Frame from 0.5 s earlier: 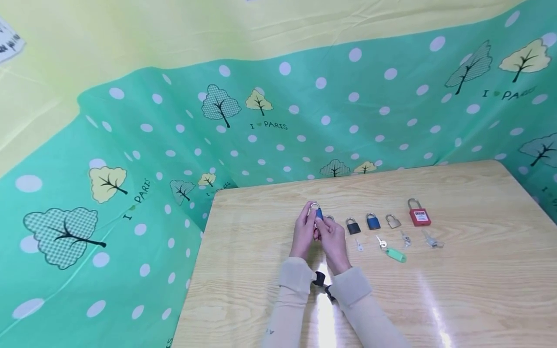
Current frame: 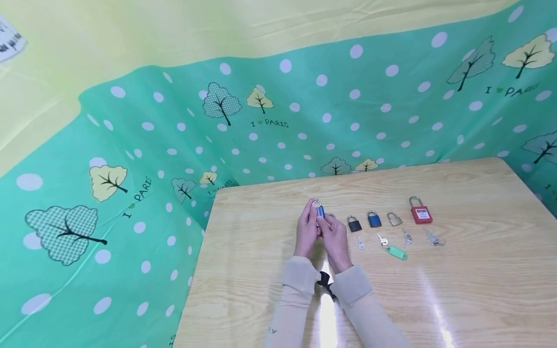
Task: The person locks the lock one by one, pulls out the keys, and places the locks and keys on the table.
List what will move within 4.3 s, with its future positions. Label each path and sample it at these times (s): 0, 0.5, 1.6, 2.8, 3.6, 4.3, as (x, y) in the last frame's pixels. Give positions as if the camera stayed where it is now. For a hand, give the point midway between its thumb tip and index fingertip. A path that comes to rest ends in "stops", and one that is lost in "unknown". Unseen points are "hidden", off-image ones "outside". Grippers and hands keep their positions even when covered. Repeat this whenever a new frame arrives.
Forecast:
blue padlock: (319, 211) (320, 210) (315, 210) (310, 219) (307, 230) (311, 227)
key with red tag: (319, 230) (319, 229) (319, 234) (319, 245) (316, 256) (316, 257)
left hand: (313, 202) (314, 203) (308, 203) (305, 212) (304, 224) (307, 221)
right hand: (314, 217) (315, 217) (313, 225) (311, 238) (313, 249) (311, 250)

